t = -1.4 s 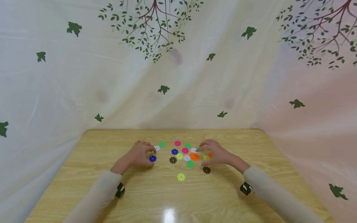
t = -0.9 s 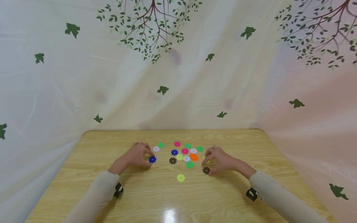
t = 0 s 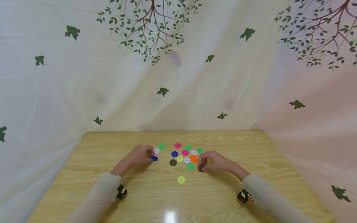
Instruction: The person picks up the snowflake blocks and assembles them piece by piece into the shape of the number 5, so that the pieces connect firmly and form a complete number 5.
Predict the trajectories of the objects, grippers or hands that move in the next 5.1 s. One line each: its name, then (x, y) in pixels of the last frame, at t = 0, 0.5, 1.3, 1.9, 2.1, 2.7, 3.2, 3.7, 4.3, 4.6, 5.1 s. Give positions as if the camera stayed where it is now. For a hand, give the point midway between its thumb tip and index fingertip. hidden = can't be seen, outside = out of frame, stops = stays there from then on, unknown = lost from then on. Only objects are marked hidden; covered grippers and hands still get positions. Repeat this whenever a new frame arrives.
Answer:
blue snowflake block: (155, 159) (163, 145) (171, 136) (173, 138) (173, 138) (174, 142) stops
brown snowflake block: (201, 168) (190, 147) (182, 134) (180, 137) (179, 137) (179, 141) stops
left hand: (154, 159) (165, 144) (171, 134) (174, 137) stops
right hand: (201, 168) (191, 146) (184, 132) (182, 135) (181, 136) (181, 141) stops

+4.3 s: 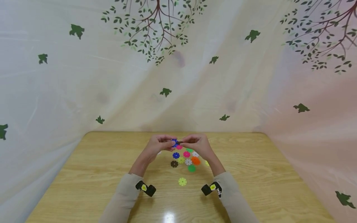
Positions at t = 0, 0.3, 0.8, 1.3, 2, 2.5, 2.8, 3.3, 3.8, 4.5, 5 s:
blue snowflake block: (175, 143) (174, 143) (175, 144) (170, 141) (166, 138) stops
brown snowflake block: (180, 142) (179, 142) (179, 142) (176, 141) (172, 137) stops
yellow snowflake block: (182, 181) (182, 181) (182, 181) (182, 181) (182, 181) (182, 180) (182, 174) (180, 152) (181, 138) stops
left hand: (176, 141) (177, 141) (177, 140) (173, 139) (168, 137) stops
right hand: (182, 143) (182, 142) (181, 142) (185, 148) (182, 178) (182, 181) (182, 174) (180, 152) (182, 137) stops

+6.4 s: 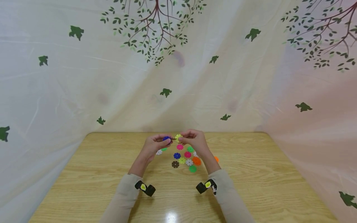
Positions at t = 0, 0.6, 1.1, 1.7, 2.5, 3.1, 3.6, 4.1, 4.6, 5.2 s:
blue snowflake block: (167, 139) (168, 143) (166, 147) (164, 143) (161, 142) (163, 146) (164, 147) (164, 146) (168, 142) hidden
brown snowflake block: (173, 139) (174, 141) (169, 145) hidden hidden (166, 146) (167, 147) (168, 146) (171, 142) hidden
yellow snowflake block: (178, 138) (178, 139) (175, 140) (172, 140) (173, 140) (172, 140) (172, 141) (173, 141) (177, 137) (177, 138)
green snowflake block: (192, 169) (192, 169) (192, 169) (192, 169) (193, 168) (187, 152) (181, 138) (179, 137) (181, 135) (182, 136)
left hand: (170, 138) (173, 139) (173, 139) (170, 137) (172, 138) (172, 138) (172, 138) (173, 138) (177, 134) (178, 138)
right hand: (180, 136) (179, 137) (178, 140) (189, 164) (193, 169) (186, 151) (181, 137) (180, 136) (183, 133) (183, 135)

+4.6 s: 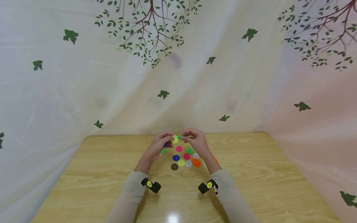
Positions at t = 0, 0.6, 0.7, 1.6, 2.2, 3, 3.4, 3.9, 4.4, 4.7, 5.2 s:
blue snowflake block: (166, 145) hidden hidden hidden hidden (160, 140) stops
orange snowflake block: (196, 162) (196, 162) (196, 162) (196, 162) (196, 162) (196, 163) (195, 159) (186, 139) (183, 137) (182, 138) (180, 138)
right hand: (181, 135) (182, 137) (182, 137) (180, 141) (188, 152) (195, 163) (195, 157) (187, 138) (183, 136) (182, 137) (181, 136)

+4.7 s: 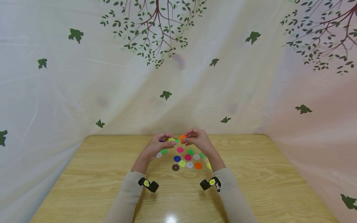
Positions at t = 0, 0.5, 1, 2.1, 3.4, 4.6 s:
blue snowflake block: (162, 141) (162, 140) (163, 140) (162, 151) (162, 152) (161, 150)
orange snowflake block: (184, 139) (182, 138) (182, 138) (176, 134) (177, 135) (171, 130)
orange snowflake block: (198, 165) (198, 165) (198, 165) (198, 165) (199, 166) (174, 149)
left hand: (176, 140) (175, 139) (177, 140) (174, 134) (175, 135) (169, 130)
right hand: (184, 137) (182, 137) (183, 137) (186, 145) (199, 167) (175, 149)

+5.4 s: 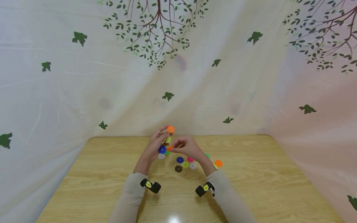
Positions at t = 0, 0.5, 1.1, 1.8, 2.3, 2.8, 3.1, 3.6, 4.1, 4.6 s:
blue snowflake block: (162, 149) (163, 149) (163, 149) (164, 148) (168, 145) (174, 143) stops
brown snowflake block: (165, 144) (165, 144) (165, 143) (167, 143) (170, 139) (173, 136) stops
yellow snowflake block: (167, 140) (167, 139) (166, 138) (168, 138) (169, 134) (173, 131) stops
orange snowflake block: (171, 129) (169, 129) (169, 128) (171, 129) (170, 124) (175, 120) stops
orange snowflake block: (170, 149) (169, 150) (168, 149) (169, 148) (175, 145) (179, 142) stops
left hand: (169, 129) (168, 129) (168, 128) (169, 128) (171, 129) (175, 136) stops
right hand: (171, 149) (170, 150) (168, 149) (169, 149) (175, 145) (179, 142) (179, 142) (182, 144) (187, 148) (193, 163)

